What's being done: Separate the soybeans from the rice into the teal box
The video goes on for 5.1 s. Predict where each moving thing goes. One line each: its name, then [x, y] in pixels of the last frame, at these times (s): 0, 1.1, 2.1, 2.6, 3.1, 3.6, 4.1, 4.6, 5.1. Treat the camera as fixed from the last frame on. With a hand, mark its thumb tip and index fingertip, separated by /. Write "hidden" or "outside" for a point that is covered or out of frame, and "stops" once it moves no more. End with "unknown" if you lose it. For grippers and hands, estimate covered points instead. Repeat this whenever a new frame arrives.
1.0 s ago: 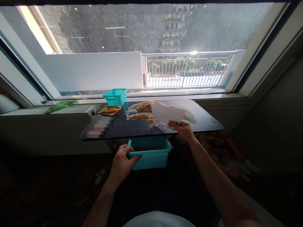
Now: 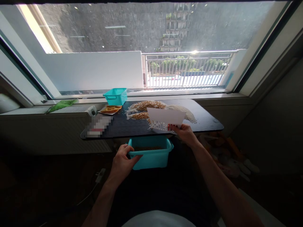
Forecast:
white slotted plastic scraper: [165, 120] [166, 116] [159, 119] [158, 120] [159, 121] [155, 125] [153, 126] [163, 118] [159, 115]
right hand: [169, 125]/[170, 127] [169, 121]/[169, 124] [163, 123]/[164, 128] [162, 125]/[162, 129] [162, 126]/[163, 129] [159, 130]/[159, 132] [156, 132]/[156, 133] [165, 124]/[165, 128] [162, 121]/[162, 125]

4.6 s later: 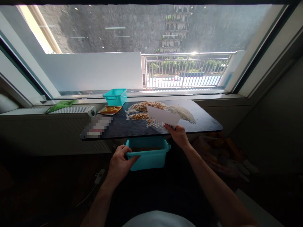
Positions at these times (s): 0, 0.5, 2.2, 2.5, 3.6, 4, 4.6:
teal plastic box: [147, 154] [144, 153] [132, 154] [135, 154] [136, 154] [129, 154] [129, 154]
white slotted plastic scraper: [162, 119] [158, 115] [152, 115] [154, 116] [145, 119] [140, 123] [145, 126]
left hand: [138, 153]/[132, 155] [135, 153]/[130, 154] [121, 155]/[114, 156] [124, 154]/[118, 156] [125, 153]/[119, 155] [117, 155]/[111, 156] [117, 156]/[111, 157]
right hand: [165, 125]/[165, 128] [161, 121]/[161, 125] [155, 121]/[157, 125] [158, 121]/[161, 127] [150, 123]/[154, 128] [148, 127]/[150, 131] [148, 133]/[148, 134]

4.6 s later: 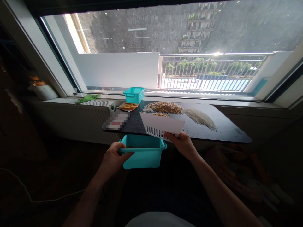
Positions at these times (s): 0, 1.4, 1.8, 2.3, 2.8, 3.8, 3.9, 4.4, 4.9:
teal plastic box: [143, 151] [154, 155] [155, 154] [156, 154] [157, 155] [158, 154] [158, 155] [157, 154] [156, 156]
white slotted plastic scraper: [161, 127] [183, 116] [184, 117] [183, 117] [181, 119] [180, 119] [177, 123] [184, 119] [189, 119]
left hand: [132, 151]/[126, 151] [143, 151]/[137, 152] [144, 151]/[138, 151] [145, 150]/[139, 151] [147, 151]/[141, 151] [148, 150]/[141, 152] [149, 151]/[142, 152] [147, 153]/[141, 154] [145, 153]/[139, 154]
right hand: [165, 134]/[163, 135] [186, 120]/[186, 124] [185, 120]/[185, 123] [184, 120]/[184, 125] [184, 122]/[183, 125] [182, 124]/[181, 128] [181, 128]/[180, 131] [196, 117]/[197, 119] unknown

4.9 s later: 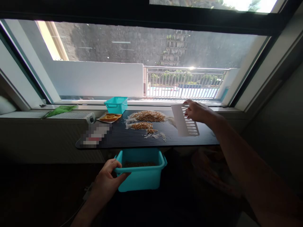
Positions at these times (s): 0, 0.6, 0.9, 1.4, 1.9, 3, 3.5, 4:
white slotted plastic scraper: [171, 126] [175, 126] [175, 128] [181, 119] [166, 123] [168, 125] [167, 126] [166, 127]

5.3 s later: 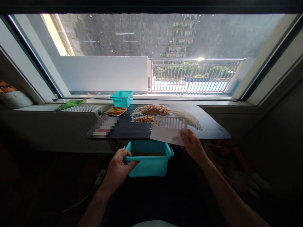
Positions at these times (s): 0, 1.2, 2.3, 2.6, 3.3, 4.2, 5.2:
teal plastic box: [149, 159] [149, 158] [145, 158] [140, 158] [133, 158] [145, 158] [141, 157]
white slotted plastic scraper: [169, 131] [170, 121] [165, 122] [158, 124] [148, 127] [170, 118] [166, 117]
left hand: [138, 158]/[132, 159] [137, 158]/[131, 160] [133, 157]/[128, 159] [128, 158]/[123, 161] [122, 159]/[116, 162] [133, 158]/[127, 161] [130, 157]/[124, 159]
right hand: [181, 131]/[180, 130] [179, 122]/[178, 124] [174, 124]/[174, 125] [167, 125]/[167, 125] [160, 126]/[159, 126] [178, 119]/[177, 120] [174, 119]/[173, 120]

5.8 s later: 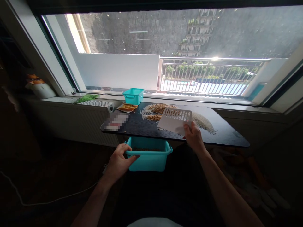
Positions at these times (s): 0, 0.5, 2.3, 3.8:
teal plastic box: [148, 154] [139, 154] [151, 158] [163, 160]
white slotted plastic scraper: [175, 122] [159, 120] [182, 119] [185, 123]
left hand: [138, 153]/[132, 154] [127, 154]/[121, 155] [138, 156]/[132, 157] [151, 156]/[143, 157]
right hand: [185, 123]/[184, 125] [167, 124]/[168, 124] [191, 122]/[190, 123] [194, 126]/[194, 127]

